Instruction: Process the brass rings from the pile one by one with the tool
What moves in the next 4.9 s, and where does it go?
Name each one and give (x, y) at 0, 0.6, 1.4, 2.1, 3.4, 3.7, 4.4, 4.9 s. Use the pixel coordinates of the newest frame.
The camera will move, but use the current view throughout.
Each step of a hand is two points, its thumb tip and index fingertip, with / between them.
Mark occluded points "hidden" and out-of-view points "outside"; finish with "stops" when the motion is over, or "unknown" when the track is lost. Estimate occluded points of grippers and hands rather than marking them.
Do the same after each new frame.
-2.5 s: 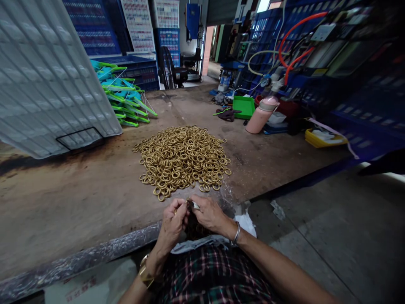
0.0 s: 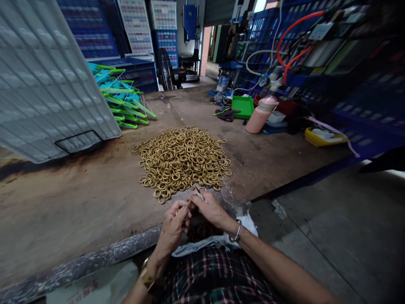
small white-handled blade tool: (199, 194) (192, 208) (201, 192) (200, 195) (208, 200) (206, 202) (198, 212) (202, 204)
brass ring: hidden hidden hidden hidden (199, 209) (197, 210) (195, 208) (207, 218)
left hand: (188, 204)/(189, 210) (188, 204)/(187, 211) (198, 229)/(197, 231) (200, 234)/(196, 231) (200, 208)/(198, 212) (200, 208)/(200, 216) (195, 210)/(194, 215) (206, 219)/(205, 227)
right hand: (192, 196)/(192, 203) (197, 211)/(190, 209) (204, 195)/(202, 188) (207, 199)/(201, 193) (202, 205)/(205, 211) (199, 206)/(201, 210) (203, 216)/(197, 216) (208, 209)/(202, 205)

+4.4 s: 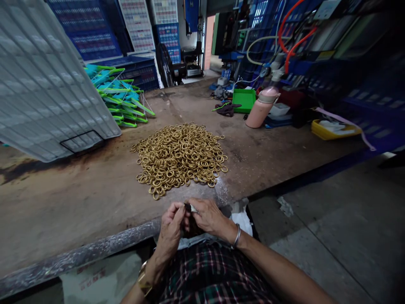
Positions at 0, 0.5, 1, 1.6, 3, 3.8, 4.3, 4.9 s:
small white-handled blade tool: (191, 208) (196, 200) (210, 183) (198, 187) (189, 203) (194, 188) (197, 186) (192, 192)
brass ring: (186, 204) (195, 214) hidden hidden hidden hidden hidden hidden
brass ring: hidden hidden (207, 184) (188, 191) (183, 199) (170, 216) hidden hidden
brass ring: hidden hidden hidden hidden hidden (191, 193) (187, 192) (183, 197)
left hand: (184, 206)/(185, 211) (193, 215)/(193, 222) (185, 209)/(186, 206) (177, 195)/(177, 194) (183, 200)/(182, 208) (174, 202)/(174, 202) (184, 194)/(184, 195) (183, 198)/(185, 202)
right hand: (196, 212)/(189, 212) (201, 205)/(195, 201) (214, 186)/(210, 182) (191, 187)/(190, 192) (192, 206)/(186, 204) (194, 191)/(194, 186) (190, 189)/(190, 191) (184, 192)/(187, 199)

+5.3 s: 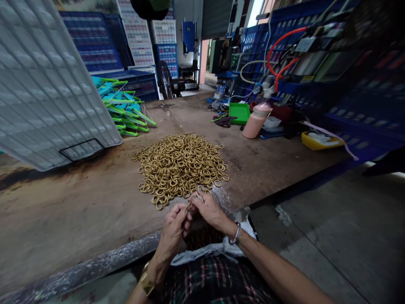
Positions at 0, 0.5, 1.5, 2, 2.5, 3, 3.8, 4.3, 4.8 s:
small white-handled blade tool: (199, 196) (193, 210) (198, 205) (199, 199) (196, 202) (191, 213) (216, 192) (206, 198) (200, 200)
brass ring: (189, 205) (189, 207) (178, 222) hidden hidden hidden hidden hidden hidden
brass ring: hidden hidden (197, 209) (191, 209) (188, 210) (186, 209) (182, 225) hidden hidden
right hand: (193, 198)/(191, 206) (197, 213)/(191, 209) (201, 207)/(196, 202) (190, 204)/(192, 209) (190, 203)/(192, 211) (194, 216)/(189, 216) (212, 193)/(213, 191) (209, 200)/(203, 196) (191, 206)/(192, 207)

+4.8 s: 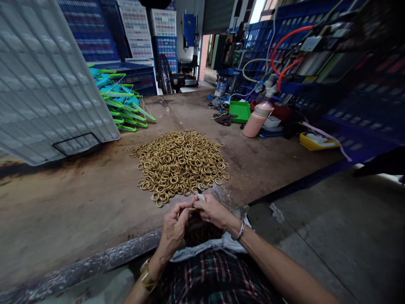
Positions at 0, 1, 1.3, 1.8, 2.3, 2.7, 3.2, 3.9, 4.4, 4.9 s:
small white-handled blade tool: (201, 198) (198, 204) (192, 209) (200, 192) (197, 190) (191, 200) (196, 195) (200, 195) (192, 204) (193, 194)
brass ring: hidden hidden hidden hidden hidden (186, 198) (189, 200) (190, 200) (188, 200) (181, 214)
right hand: (192, 204)/(193, 205) (192, 203)/(190, 208) (195, 213)/(189, 212) (202, 195)/(199, 190) (201, 192)/(196, 189) (196, 204)/(187, 199) (189, 193)/(193, 205) (193, 194)/(192, 200) (196, 208)/(190, 205) (196, 197)/(192, 191)

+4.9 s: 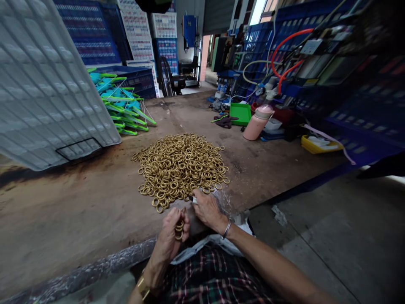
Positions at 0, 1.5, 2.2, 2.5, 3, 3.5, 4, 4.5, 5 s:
small white-handled blade tool: (194, 199) (196, 202) (192, 212) (197, 198) (197, 190) (201, 191) (196, 198) (197, 197) (190, 209)
brass ring: hidden (188, 211) (187, 208) (191, 214) (178, 224) hidden hidden hidden hidden
brass ring: hidden hidden hidden hidden (194, 194) (191, 199) (187, 204) stops
left hand: (182, 210)/(184, 218) (189, 209)/(190, 214) (186, 209)/(186, 215) (188, 215)/(187, 221) (181, 210)/(180, 210) (185, 206)/(185, 203) (187, 205)/(189, 210) (186, 207)/(187, 213) (186, 206)/(186, 212)
right hand: (197, 202)/(192, 197) (188, 204)/(192, 211) (195, 216)/(189, 213) (201, 202)/(196, 198) (199, 191)/(197, 190) (194, 196)/(191, 196) (187, 201)/(188, 206) (189, 200)/(187, 206) (195, 212)/(189, 210)

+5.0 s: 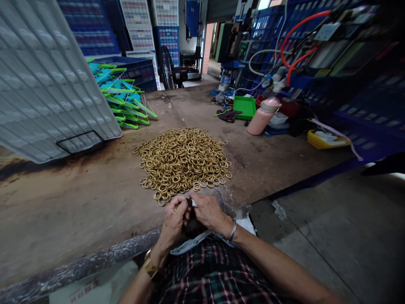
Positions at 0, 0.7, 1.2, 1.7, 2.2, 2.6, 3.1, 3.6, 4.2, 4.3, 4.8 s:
small white-handled blade tool: (192, 203) (214, 205) (227, 249) (237, 261) (225, 188) (220, 183) (219, 181) (224, 180) (216, 195) (217, 196) (214, 202)
brass ring: (189, 198) (195, 226) (197, 244) hidden hidden hidden hidden hidden hidden hidden hidden
left hand: (188, 199)/(188, 205) (196, 227)/(194, 237) (201, 245)/(195, 250) (220, 238)/(218, 239) (211, 239)/(211, 247) (215, 251)/(205, 260) (220, 241)/(222, 244) (215, 213)/(215, 213) (206, 207)/(209, 206) (206, 208)/(208, 207) (209, 209)/(209, 211)
right hand: (197, 206)/(191, 203) (215, 209)/(210, 209) (227, 252)/(215, 247) (236, 267)/(239, 276) (225, 189)/(220, 185) (219, 185)/(218, 180) (217, 181)/(218, 179) (221, 180)/(219, 183) (209, 203)/(206, 203) (208, 199)/(206, 202) (206, 203)/(208, 209)

